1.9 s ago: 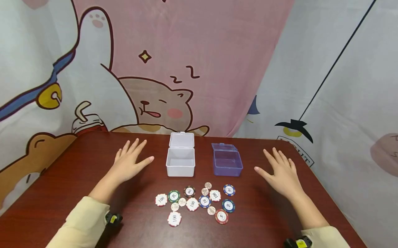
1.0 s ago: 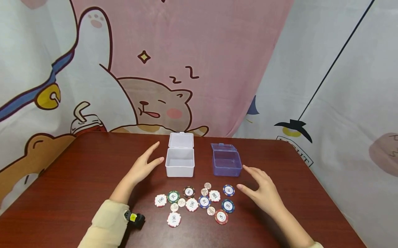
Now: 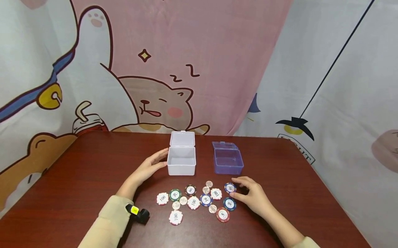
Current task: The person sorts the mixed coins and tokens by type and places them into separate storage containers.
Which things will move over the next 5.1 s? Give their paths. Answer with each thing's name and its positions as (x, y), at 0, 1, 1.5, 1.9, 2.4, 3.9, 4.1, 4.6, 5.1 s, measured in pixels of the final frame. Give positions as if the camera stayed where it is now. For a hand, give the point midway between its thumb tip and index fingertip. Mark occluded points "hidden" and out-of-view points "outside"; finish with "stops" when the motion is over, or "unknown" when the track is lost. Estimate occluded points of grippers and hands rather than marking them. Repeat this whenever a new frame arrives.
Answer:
blue poker chip: (230, 188) (230, 189) (229, 187) (224, 183) (214, 176) (191, 155) (190, 156) stops
right hand: (235, 187) (234, 191) (233, 189) (228, 186) (218, 178) (195, 157) (193, 156) stops

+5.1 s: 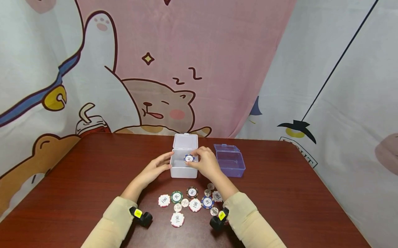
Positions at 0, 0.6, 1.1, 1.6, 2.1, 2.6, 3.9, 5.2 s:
blue poker chip: (189, 158) (190, 167) stops
brown poker chip: (192, 192) (192, 192) (192, 192) (192, 192) (192, 192) (192, 192) (194, 180) (190, 157)
right hand: (193, 160) (193, 158) (195, 168) (195, 181) (194, 191) (193, 193) (195, 181) (192, 157)

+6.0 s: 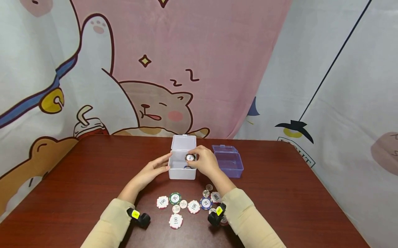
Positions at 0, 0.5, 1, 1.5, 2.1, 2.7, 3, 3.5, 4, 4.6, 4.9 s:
white poker chip with red edge: (162, 202) (162, 202) (162, 202) (162, 202) (162, 202) (162, 202) (162, 202) (162, 203) (162, 201) (168, 191) (172, 184)
right hand: (192, 158) (192, 158) (185, 165) (175, 182) (168, 197) (164, 204) (164, 205) (164, 206) (165, 204) (170, 194) (175, 186)

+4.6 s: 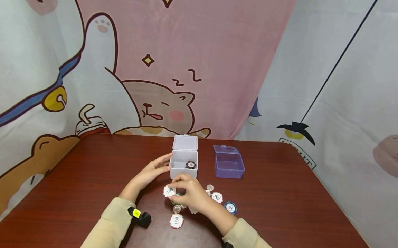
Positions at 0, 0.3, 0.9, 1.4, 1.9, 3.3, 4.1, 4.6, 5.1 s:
white poker chip with red edge: (169, 191) (174, 183) (184, 167) (189, 159) (191, 158) (189, 164) stops
right hand: (172, 194) (176, 186) (187, 168) (192, 160) (194, 159) (189, 167) (179, 186) (175, 196) (176, 198)

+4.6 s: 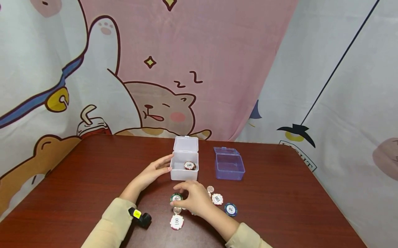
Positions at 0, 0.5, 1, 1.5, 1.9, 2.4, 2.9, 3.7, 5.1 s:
green poker chip: (177, 198) (177, 199) (176, 200) (176, 196) (179, 189) (186, 174) (188, 164) (190, 160) (190, 166)
right hand: (176, 197) (176, 199) (177, 200) (178, 198) (181, 189) (187, 175) (190, 164) (191, 160) (193, 160)

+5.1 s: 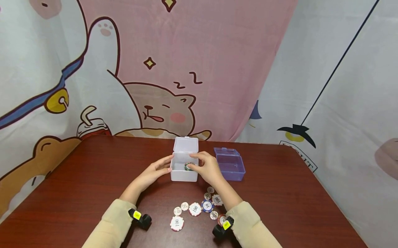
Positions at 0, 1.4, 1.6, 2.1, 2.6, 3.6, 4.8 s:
white poker chip with red edge: (195, 209) (195, 209) (195, 209) (195, 209) (195, 209) (195, 205) (194, 180)
right hand: (193, 160) (194, 189) (195, 194) (197, 204) (196, 210) (198, 206) (196, 182)

